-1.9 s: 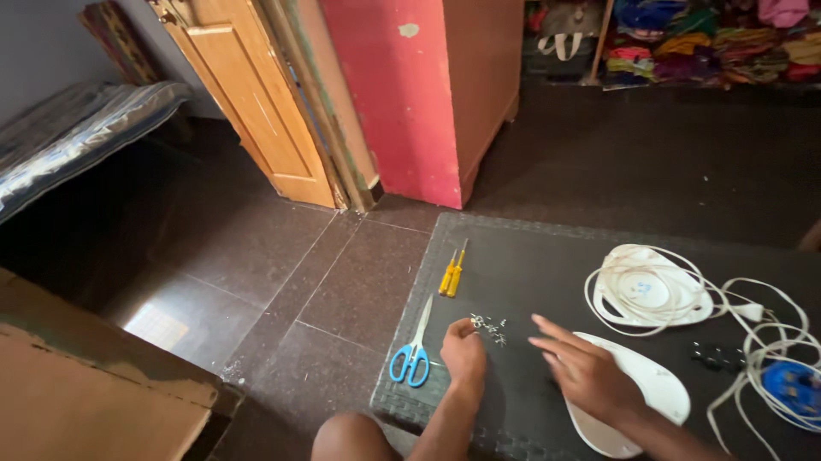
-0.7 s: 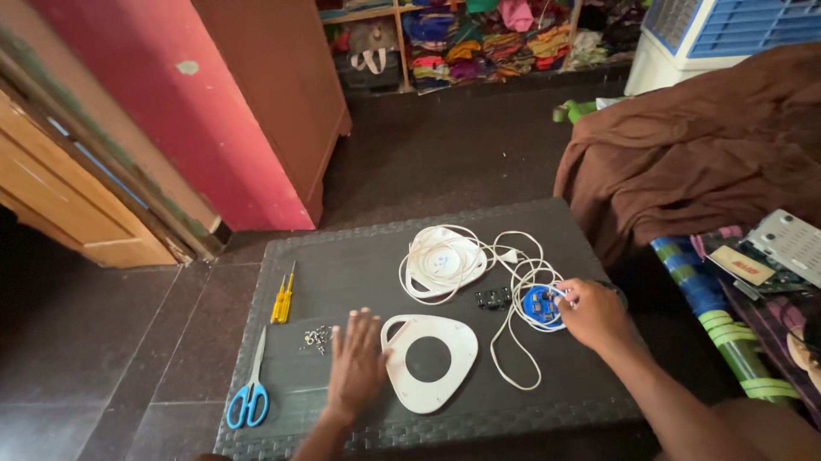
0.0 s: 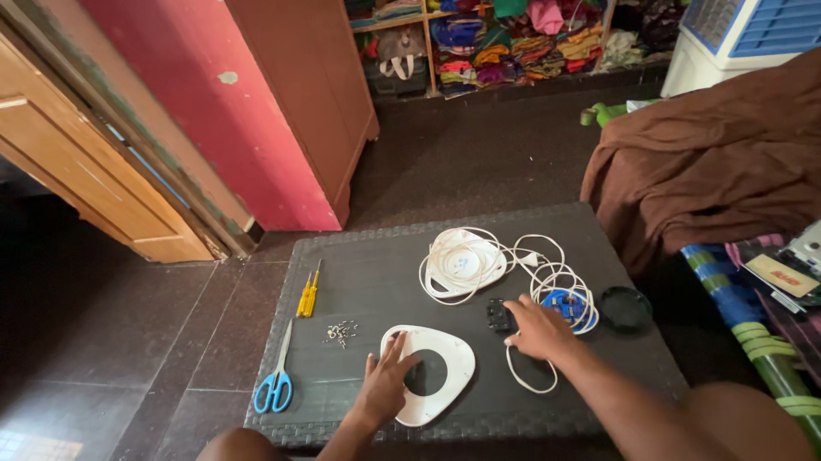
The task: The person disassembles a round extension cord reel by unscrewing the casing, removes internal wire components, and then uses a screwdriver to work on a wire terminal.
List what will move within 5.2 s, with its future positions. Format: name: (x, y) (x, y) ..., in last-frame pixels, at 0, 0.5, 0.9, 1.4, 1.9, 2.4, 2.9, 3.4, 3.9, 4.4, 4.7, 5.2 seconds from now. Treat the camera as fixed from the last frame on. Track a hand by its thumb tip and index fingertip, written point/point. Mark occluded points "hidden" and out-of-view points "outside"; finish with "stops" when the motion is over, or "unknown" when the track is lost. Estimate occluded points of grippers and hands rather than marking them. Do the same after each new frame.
white triangular casing with round hole: (430, 371) (430, 373) (427, 361) (432, 359) (430, 354) (389, 288) (393, 273) stops
small black socket block with metal contacts: (500, 315) (490, 320) (500, 345) (508, 324) (509, 323) (490, 319) (486, 315) (551, 283) (815, 326) outside outside hidden
left hand: (396, 391)/(418, 360) (411, 394)/(412, 364) (409, 379)/(399, 352) (428, 386)/(398, 320) (400, 339)/(395, 334) (379, 299)/(375, 293) (394, 312)/(372, 294) (467, 353)/(470, 351) (543, 353)/(549, 353) outside outside (655, 352)/(656, 344)
right hand: (509, 341)/(508, 303) (510, 354)/(481, 320) (496, 357)/(490, 328) (525, 310)/(516, 316) (522, 303)/(506, 314) (503, 309)/(497, 311) (500, 310)/(497, 309) (580, 288)/(569, 280) outside outside outside (699, 326)/(705, 311)

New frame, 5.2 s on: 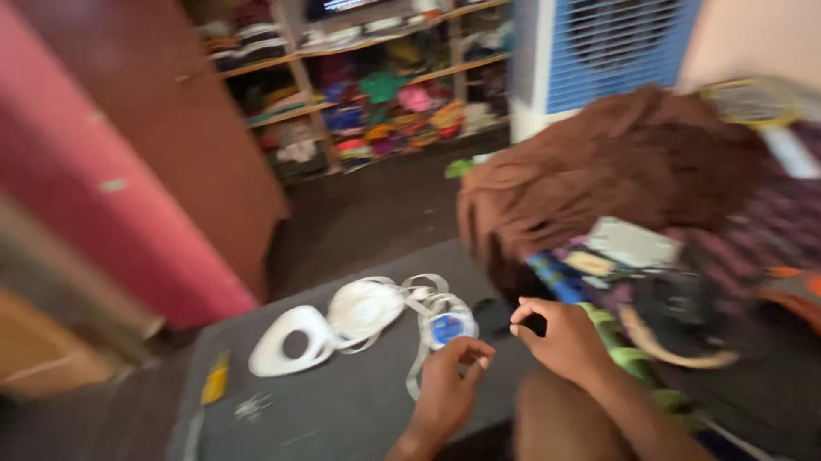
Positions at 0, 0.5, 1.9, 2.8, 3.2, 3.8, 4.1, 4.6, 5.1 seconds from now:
blue round socket plate: (448, 329) (448, 329) (404, 367) (371, 386) (350, 404) (321, 435) (311, 435) (319, 449) (334, 454)
black round reel cover: (493, 316) (490, 308) (420, 363) (420, 363) (420, 363) (452, 359) (454, 365) (358, 392) (343, 381)
white power cord with plug: (427, 303) (427, 303) (389, 336) (382, 342) (373, 343) (360, 353) stops
left hand: (483, 358)/(483, 351) (334, 410)/(334, 402) (379, 447)/(377, 437) (367, 409)/(367, 401) (335, 393)/(364, 386) (310, 419)/(327, 417) (289, 416)/(318, 408) (304, 426)/(337, 417) (317, 431)/(350, 425)
right hand: (515, 329)/(517, 316) (471, 330)/(477, 308) (407, 341)/(411, 347) (392, 359)/(389, 374) (376, 383)/(370, 394) (458, 384)/(461, 329) (452, 366)/(471, 334) (400, 357)/(381, 364) (381, 376)/(370, 372)

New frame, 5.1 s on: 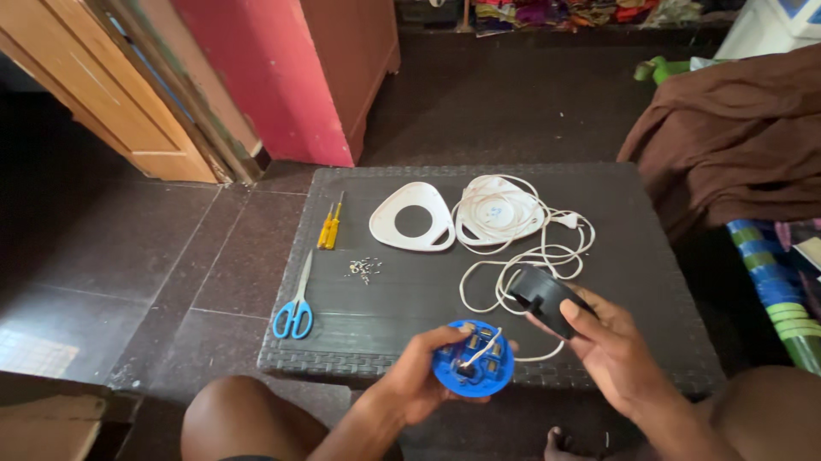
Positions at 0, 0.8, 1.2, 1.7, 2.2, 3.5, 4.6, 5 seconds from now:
blue round socket plate: (472, 359) (501, 367) (499, 382) (426, 317) (445, 317) (443, 371) (455, 367) (455, 367)
black round reel cover: (549, 302) (518, 331) (521, 335) (520, 336) (498, 362) (459, 369) (468, 361) (468, 358)
left hand: (460, 331)/(491, 335) (459, 331)/(505, 346) (457, 320)/(524, 342) (409, 290)/(429, 291) (393, 286)/(442, 291) (452, 314)/(460, 349) (441, 303)/(464, 358) (434, 301)/(475, 349)
right hand: (568, 304)/(542, 291) (531, 349)/(528, 317) (543, 356)/(514, 292) (563, 344)/(521, 299) (549, 390)/(502, 325) (479, 411)/(469, 328) (472, 397)/(463, 303) (471, 390)/(465, 299)

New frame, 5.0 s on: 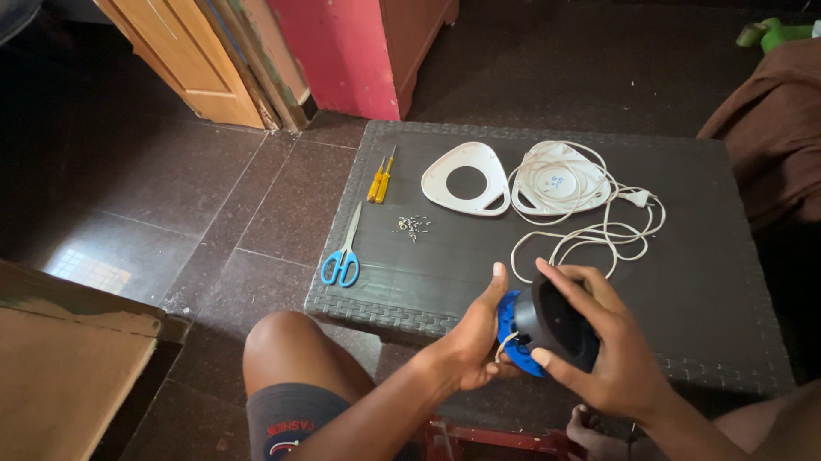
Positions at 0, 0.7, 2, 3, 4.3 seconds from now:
blue round socket plate: (513, 334) (509, 331) (512, 328) (495, 319) (496, 324)
black round reel cover: (558, 325) (548, 335) (546, 330) (536, 337) (539, 331)
left hand: (497, 264)/(536, 319) (497, 263)/(529, 321) (490, 271)/(539, 275) (476, 249)/(567, 246) (497, 253)/(573, 242)
right hand: (536, 360)/(541, 264) (545, 391)/(535, 276) (560, 386)/(544, 273) (525, 400)/(526, 282) (530, 401)/(538, 279)

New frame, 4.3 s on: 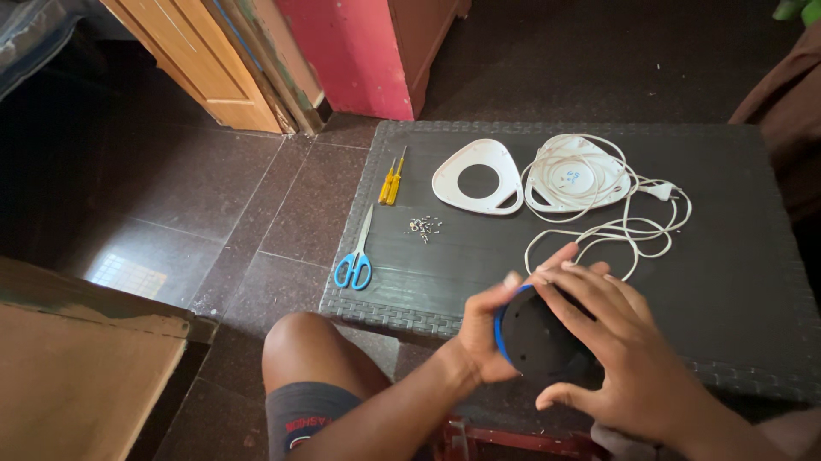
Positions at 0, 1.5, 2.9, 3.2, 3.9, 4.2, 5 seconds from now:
blue round socket plate: (502, 328) (527, 317) (514, 268) hidden hidden hidden hidden
black round reel cover: (545, 336) (545, 299) (538, 291) (544, 305) (551, 257) (503, 250) (499, 235)
left hand: (501, 256)/(580, 242) (478, 249)/(530, 238) (514, 264)/(508, 273) (524, 329)/(490, 299) (520, 260)/(492, 250) (501, 220)/(482, 212) (498, 216)/(496, 218)
right hand: (538, 408)/(543, 282) (529, 324)/(545, 272) (556, 276)/(559, 278) (560, 286)/(568, 280) (563, 236)/(573, 232) (500, 229)/(504, 227) (512, 201)/(516, 196)

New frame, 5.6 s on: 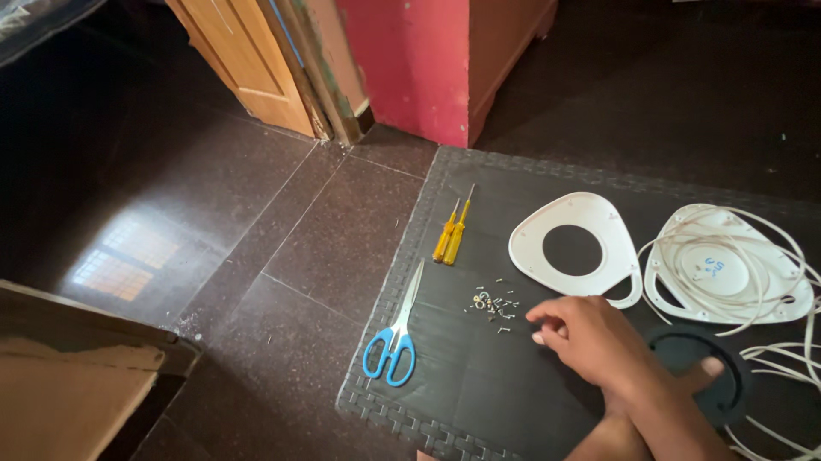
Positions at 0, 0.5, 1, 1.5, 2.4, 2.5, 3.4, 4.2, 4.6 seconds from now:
black round reel cover: (694, 375) (628, 337) (625, 335) (640, 344) (633, 335) (632, 335) (617, 351) stops
small metal screw: hidden hidden (509, 305) (524, 298) hidden hidden (612, 360) hidden hidden
left hand: (697, 361)/(679, 353) (632, 330)/(623, 327) (618, 328)/(616, 329) (604, 317)/(609, 320) (587, 311)/(605, 317) (578, 307)/(595, 318) (575, 319)/(605, 334) (575, 317)/(611, 336) (574, 319)/(608, 326)
right hand: (534, 335)/(532, 318) (510, 312)/(511, 298) (512, 301)/(515, 302) (536, 298)/(531, 296) (584, 312)/(590, 301) (636, 332)/(638, 322) (619, 361)/(623, 343) (621, 369)/(608, 347) (658, 336)/(653, 319)

